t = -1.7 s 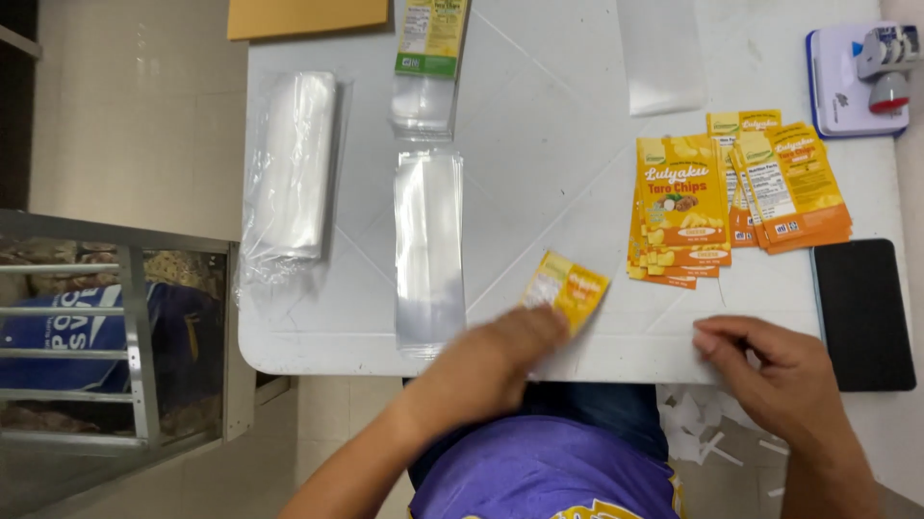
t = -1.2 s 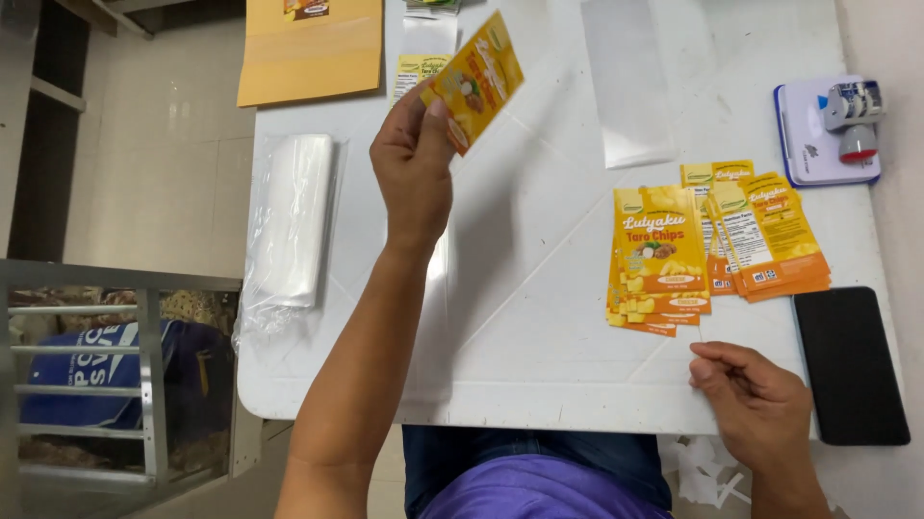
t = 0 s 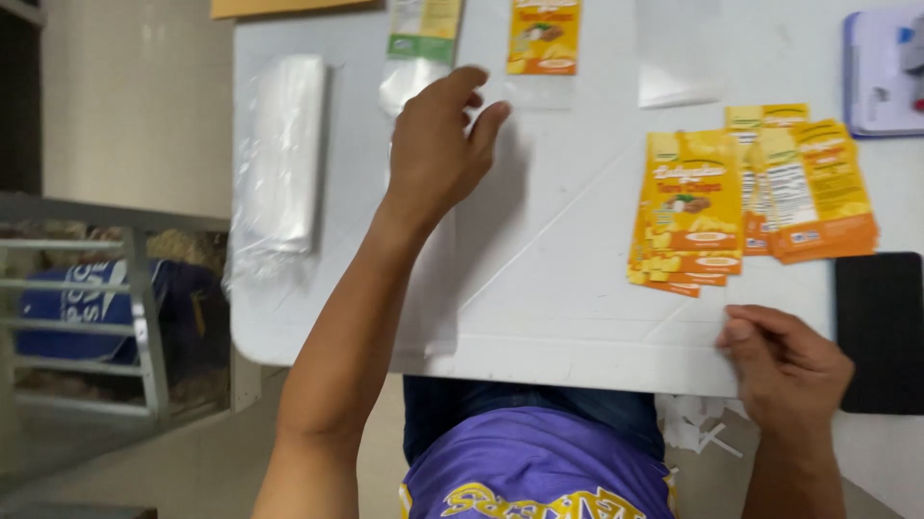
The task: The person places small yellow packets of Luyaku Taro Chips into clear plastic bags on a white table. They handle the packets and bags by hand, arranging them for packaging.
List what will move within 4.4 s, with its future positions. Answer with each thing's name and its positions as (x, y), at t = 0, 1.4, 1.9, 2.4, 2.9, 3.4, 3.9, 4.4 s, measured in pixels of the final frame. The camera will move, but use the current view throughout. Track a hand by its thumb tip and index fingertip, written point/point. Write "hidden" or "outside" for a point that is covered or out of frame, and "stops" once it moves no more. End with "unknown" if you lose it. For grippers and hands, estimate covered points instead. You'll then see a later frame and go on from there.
yellow taro chips label: (693, 189) (730, 225) (774, 231) (579, 288) (555, 303) (541, 326) (539, 320) (541, 311)
clear plastic bag: hidden (521, 287) (489, 262) stops
left hand: (499, 108)/(486, 81) (515, 292)/(517, 263) (521, 294)/(516, 278) (548, 305)/(525, 297) (520, 327)/(540, 323) (563, 325)/(521, 332) (564, 326)/(521, 332) (561, 318)/(519, 328)
right hand: (732, 318)/(736, 307) (751, 253)/(776, 245) (796, 278)/(813, 278) (615, 327)/(619, 317) (589, 329)/(595, 307) (586, 329)/(606, 309) (586, 330)/(614, 312) (588, 324)/(612, 315)

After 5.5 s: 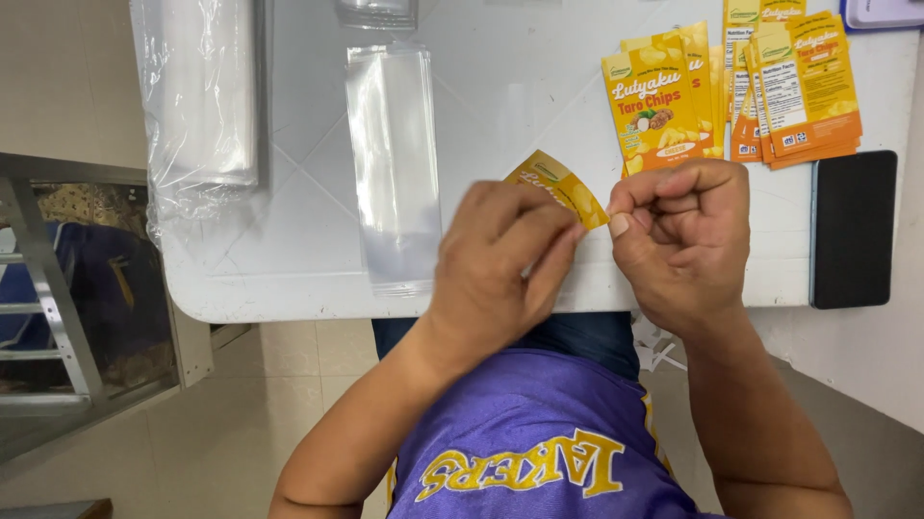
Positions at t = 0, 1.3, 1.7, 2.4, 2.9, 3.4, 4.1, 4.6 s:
yellow taro chips label: (556, 195) (568, 234) (561, 208) (543, 186) stops
left hand: (577, 226)/(571, 220) (564, 219)/(531, 177) (553, 205)/(538, 134) (513, 202)/(507, 154) (523, 199)/(511, 198) (522, 206)/(505, 206) (531, 206)/(531, 178) (527, 205)/(529, 178)
right hand: (618, 219)/(671, 197) (569, 239)/(555, 243) (566, 206)/(565, 208) (567, 206)/(584, 203) stops

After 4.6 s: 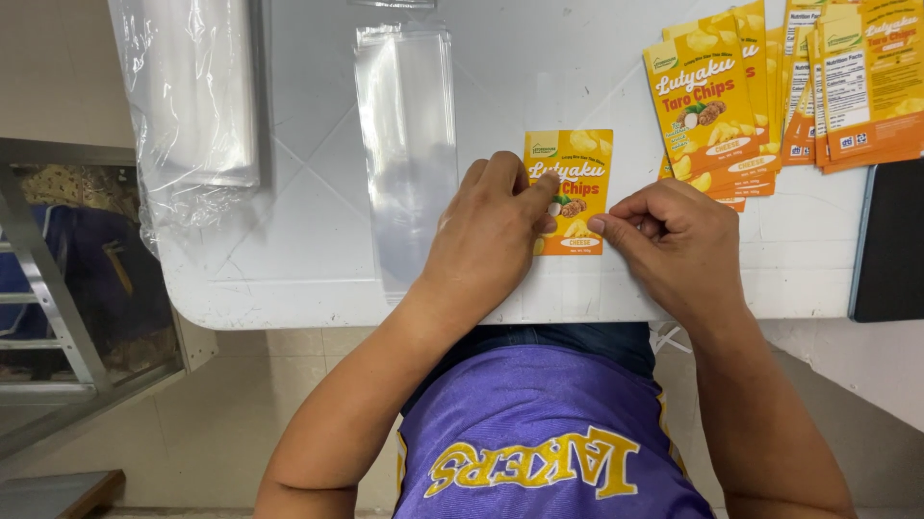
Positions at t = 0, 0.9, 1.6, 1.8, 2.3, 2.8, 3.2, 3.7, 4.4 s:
yellow taro chips label: (566, 192) (567, 194) (566, 194) (571, 159) (556, 192) (553, 187) (561, 193) (571, 104) outside
clear plastic bag: (563, 189) (563, 189) (563, 189) (563, 189) (563, 189) (563, 189) (561, 194) (562, 105) outside
white label backing paper: hidden hidden hidden (586, 189) (535, 371) (721, 421) hidden hidden hidden
left hand: (552, 214)/(554, 183) (550, 214)/(554, 182) (519, 213)/(509, 127) (576, 181)/(511, 88) (490, 356)/(515, 326) (682, 421)/(717, 399) (597, 363)/(593, 260) outside (475, 212)/(473, 173)
right hand: (597, 214)/(614, 216) (577, 154)/(623, 136) (585, 156)/(570, 146) (587, 159)/(568, 147) (534, 219)/(572, 142) (524, 244)/(575, 157) (602, 195)/(601, 154) (762, 222)/(771, 192) (770, 144)/(809, 127)

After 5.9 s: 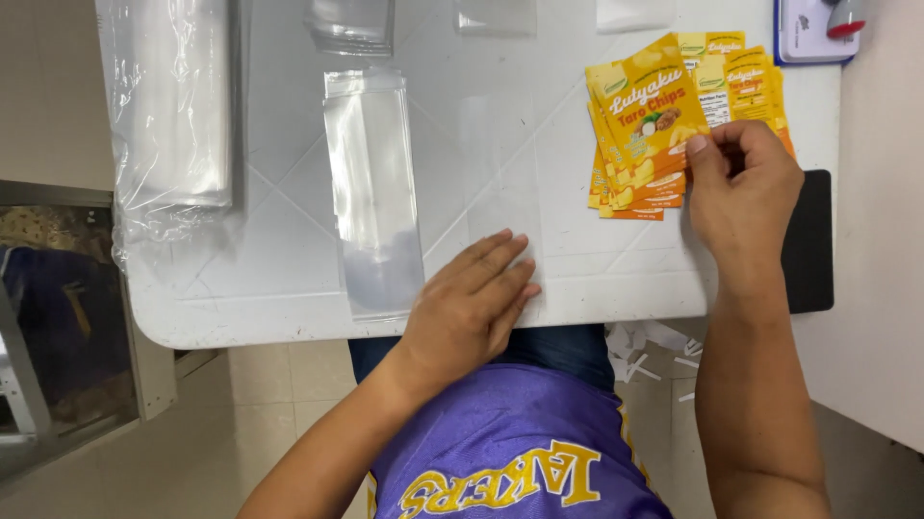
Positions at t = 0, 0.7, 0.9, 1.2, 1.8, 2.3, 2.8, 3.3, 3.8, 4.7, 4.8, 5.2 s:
yellow taro chips label: (648, 107) (588, 154) (525, 218) (509, 260) (510, 275) (506, 281) (509, 274) (506, 277) (508, 275) (521, 232) (513, 209) (508, 199)
clear plastic bag: (502, 206) (496, 187) stops
left hand: (536, 289)/(532, 265) (553, 215)/(535, 193) (530, 218)/(519, 208) (537, 231)/(523, 230) (536, 242)/(522, 249) (537, 238)/(522, 247) (537, 232)/(522, 245) (536, 234)/(524, 248) (536, 231)/(523, 245) (541, 223)/(521, 214) (523, 214)/(506, 207) (549, 235)/(551, 231)
right hand: (701, 140)/(707, 147) (646, 189)/(641, 206) (567, 232)/(571, 213) (535, 254)/(536, 236) (553, 245)/(575, 217) (553, 244)/(580, 225) (551, 239)/(581, 226) (556, 241)/(589, 218) (552, 240)/(582, 222) (564, 232)/(602, 209) (580, 220)/(626, 198) (569, 231)/(624, 216)

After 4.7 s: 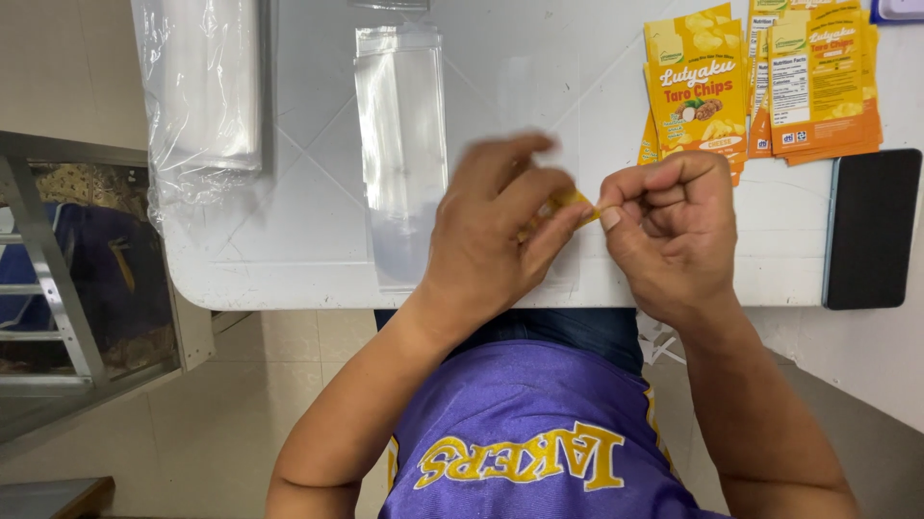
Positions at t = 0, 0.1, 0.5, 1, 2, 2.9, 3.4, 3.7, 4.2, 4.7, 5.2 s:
yellow taro chips label: (563, 211) (556, 185) (552, 173) (553, 171) (573, 244) (544, 177) stops
left hand: (587, 201)/(565, 191) (569, 191)/(549, 183) (594, 215)/(596, 211) (589, 215)/(581, 221) (561, 205)/(556, 197) (525, 192)/(517, 174) (529, 207)/(522, 181) (530, 207)/(524, 179) (531, 206)/(524, 178) (529, 205)/(524, 170) (528, 202)/(525, 169)
right hand: (608, 211)/(654, 188) (627, 198)/(683, 176) (615, 211)/(680, 197) (614, 220)/(677, 211) (579, 238)/(575, 234) (568, 192)/(587, 195) stops

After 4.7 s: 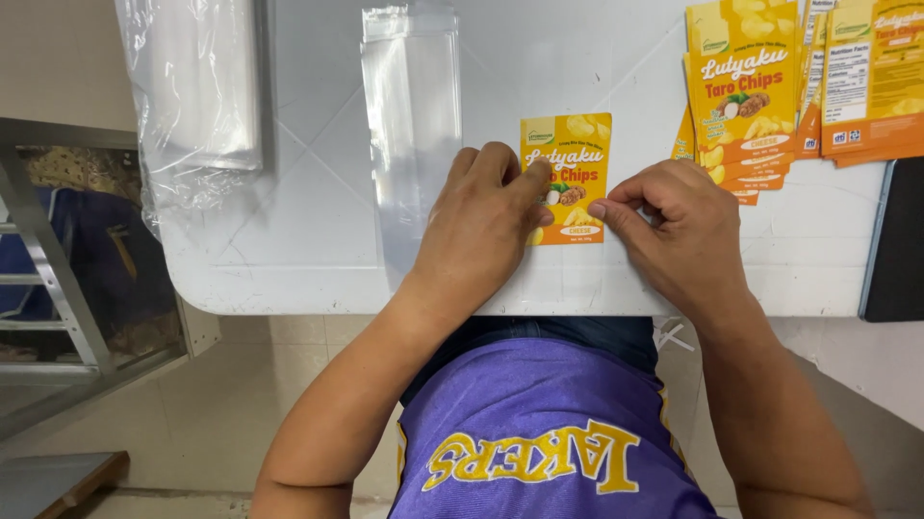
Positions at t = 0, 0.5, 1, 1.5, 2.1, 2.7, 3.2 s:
white label backing paper: hidden hidden hidden hidden hidden (552, 226) (604, 396)
left hand: (550, 210)/(545, 171) (549, 207)/(546, 170) (545, 205)/(545, 172) (545, 204)/(542, 171) (520, 191)/(535, 145) (505, 241)/(509, 161) (569, 368)/(578, 363)
right hand: (595, 197)/(613, 202) (595, 198)/(613, 201) (603, 169)/(623, 165) (592, 135)/(627, 128) (589, 133)/(581, 128) (556, 160)/(579, 118) (514, 240)/(576, 124)

